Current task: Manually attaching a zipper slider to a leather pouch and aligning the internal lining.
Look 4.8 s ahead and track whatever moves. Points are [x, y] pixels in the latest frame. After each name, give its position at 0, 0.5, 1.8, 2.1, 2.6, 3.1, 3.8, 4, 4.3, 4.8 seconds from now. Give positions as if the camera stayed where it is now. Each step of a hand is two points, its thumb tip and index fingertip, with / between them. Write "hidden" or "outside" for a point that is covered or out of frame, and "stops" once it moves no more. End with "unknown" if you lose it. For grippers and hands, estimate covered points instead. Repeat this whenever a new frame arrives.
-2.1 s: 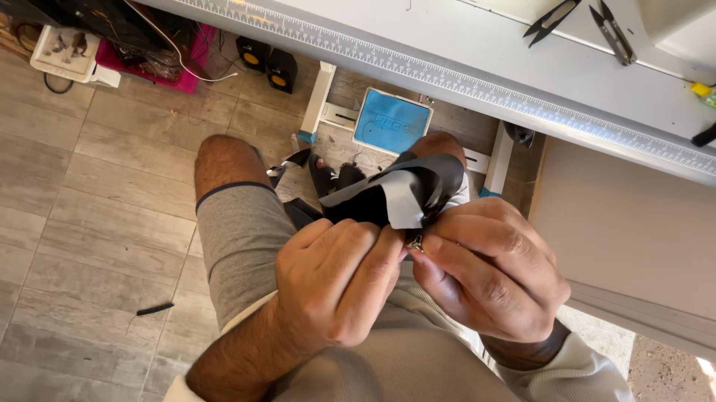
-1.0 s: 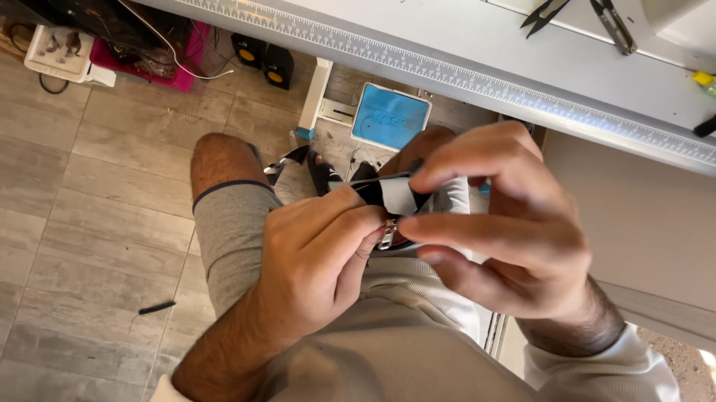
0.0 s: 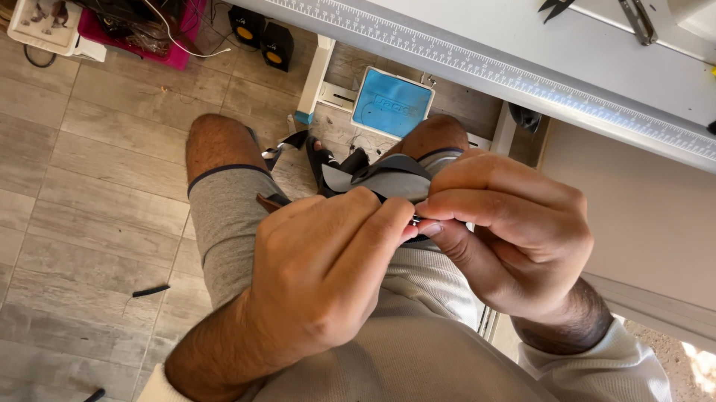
black and brown leather pouch: [386, 184] [392, 186] [400, 185] [409, 205] [390, 184] [384, 179] [371, 185] [368, 185] [365, 183] [351, 190]
metal zipper slider: [415, 220] [421, 213] [424, 193] [430, 194] [416, 196] [423, 194] [411, 204] [411, 204] [416, 202] [410, 209]
left hand: [412, 223]/[404, 207] [416, 242]/[408, 194] [398, 208]/[401, 205] [395, 214]/[401, 206] [394, 201]/[393, 205] [403, 209]/[402, 195] [391, 214]/[395, 200] [394, 212]/[392, 198] [395, 210]/[391, 196] [394, 214]/[394, 203]
right hand: [421, 224]/[420, 210] [437, 223]/[432, 200] [406, 226]/[440, 192] [443, 187]/[450, 190] [420, 195]/[430, 192] [426, 198]/[437, 189] [417, 210]/[424, 197] [419, 210]/[424, 197] [419, 208]/[431, 205] [419, 216]/[418, 209]

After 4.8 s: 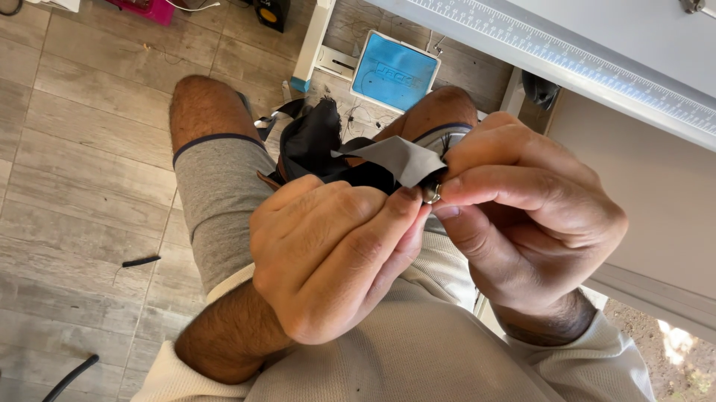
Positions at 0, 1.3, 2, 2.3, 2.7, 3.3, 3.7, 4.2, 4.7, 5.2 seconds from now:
black and brown leather pouch: [364, 170] [384, 162] [405, 204] [367, 208] [343, 199] [354, 154] [340, 204] [367, 199] [362, 204] [370, 203]
metal zipper slider: [432, 194] [414, 198] [425, 180] [392, 183] [357, 265] [327, 206] [352, 203] [388, 164] [375, 180] [370, 184]
left hand: [417, 201]/[416, 188] [402, 201]/[398, 192] [372, 199]/[368, 169] [251, 123]/[318, 139] [271, 142]/[304, 119] [317, 99]/[326, 94] [336, 151]/[339, 152] [343, 175]/[339, 178] [346, 178]/[302, 174] [355, 183]/[327, 196]
right hand: [443, 204]/[441, 195] [439, 207]/[412, 167] [438, 193]/[415, 173] [395, 196]/[374, 179] [362, 265]/[353, 254] [329, 207]/[333, 201] [353, 208]/[355, 201] [394, 167]/[379, 159] [376, 183]/[374, 174] [367, 186]/[370, 183]

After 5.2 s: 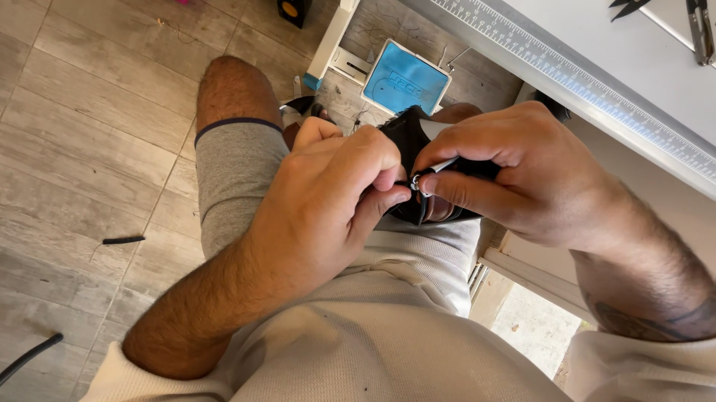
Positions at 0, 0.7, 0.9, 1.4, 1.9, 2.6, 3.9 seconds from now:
black and brown leather pouch: [416, 201] [416, 204] [416, 207] [401, 138] [405, 150] [375, 119] [342, 143]
metal zipper slider: [416, 182] [412, 188] [413, 189] [410, 189] [408, 207] [392, 191] [327, 196]
left hand: [403, 179]/[379, 188] [379, 167]/[371, 205] [392, 168]/[377, 208] [404, 179]/[416, 168] [409, 200]/[424, 190] [380, 181]/[392, 173] [305, 187]/[310, 176]
right hand: [416, 184]/[414, 182] [413, 189]/[410, 188] [414, 192]/[410, 191] [414, 196]/[432, 134] [416, 207]/[427, 138] [390, 186]/[410, 183] [360, 242]/[425, 186]

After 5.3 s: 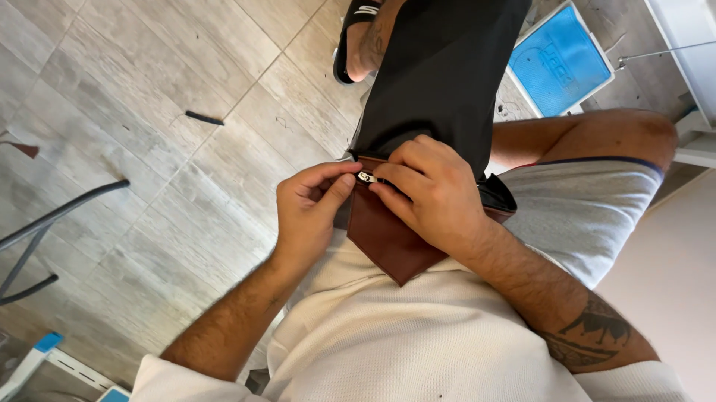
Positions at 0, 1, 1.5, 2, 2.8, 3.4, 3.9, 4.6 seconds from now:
left hand: [357, 175]/[361, 165] [360, 187]/[359, 165] [370, 196]/[357, 158] [366, 186]/[358, 163] [357, 170]/[351, 149] [370, 191]/[350, 151] [364, 191]/[337, 152] [370, 181]/[341, 162]
right hand: [374, 179]/[376, 173] [372, 180]/[372, 177] [375, 180]/[373, 179] [373, 178]/[373, 176] [373, 177]/[368, 175] [369, 173]/[360, 168] [369, 172]/[367, 174] [367, 174]/[361, 181]

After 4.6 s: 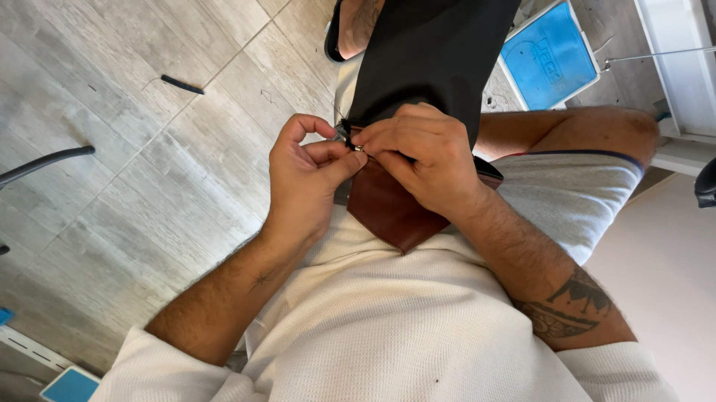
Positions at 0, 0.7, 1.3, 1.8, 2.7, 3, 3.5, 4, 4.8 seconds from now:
black and brown leather pouch: [405, 100] [405, 105] [406, 116] [406, 116] [402, 120] [410, 114] [420, 127] [461, 122] outside
metal zipper slider: [359, 148] [362, 151] [363, 156] [366, 157] [367, 159] [370, 161] [405, 168] [527, 157] [624, 116]
left hand: [365, 154]/[336, 132] [363, 157]/[357, 140] [361, 153]/[361, 146] [362, 146]/[364, 137] [355, 146]/[361, 134] [368, 153]/[360, 134] [382, 160]/[363, 114] [412, 139]/[400, 94] outside
right hand: [365, 143]/[359, 150] [368, 146]/[367, 158] [371, 156]/[369, 165] [378, 157]/[374, 166] [384, 164]/[372, 169] [388, 161]/[377, 167] [409, 171]/[412, 172] [528, 156]/[546, 153] [627, 119]/[636, 116]

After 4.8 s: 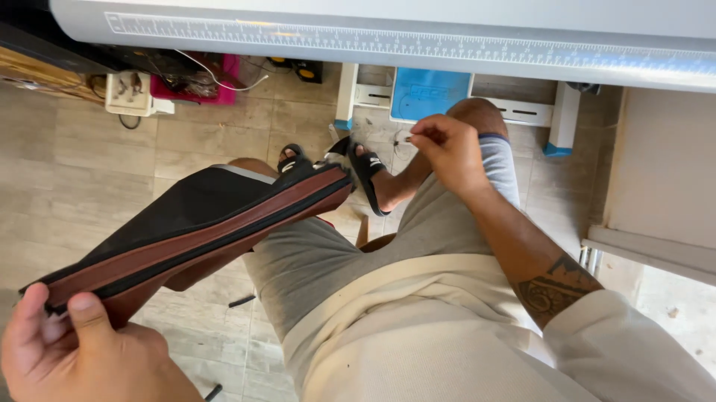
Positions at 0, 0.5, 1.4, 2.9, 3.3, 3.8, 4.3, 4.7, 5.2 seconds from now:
black and brown leather pouch: [201, 229] [149, 217] [153, 215] [284, 285] [263, 241] [269, 238] [265, 236] [260, 240] [256, 247]
metal zipper slider: [408, 138] hidden hidden hidden hidden [375, 224] [373, 225] [372, 227] [341, 237]
left hand: [86, 293]/[33, 292] [0, 261]/outside [4, 279]/outside [301, 242]/[301, 169] [349, 249]/[331, 167] [334, 232]/[324, 208] [335, 240]/[317, 197] [335, 242]/[329, 235] [338, 244]/[309, 265]
right hand: [413, 137]/[413, 133] [406, 145]/[401, 147] [333, 154]/[325, 149] [374, 193]/[363, 183] [345, 227]/[339, 224] [355, 223]/[354, 229] [380, 214]/[365, 215] [375, 234]/[371, 219] [344, 241]/[346, 235]

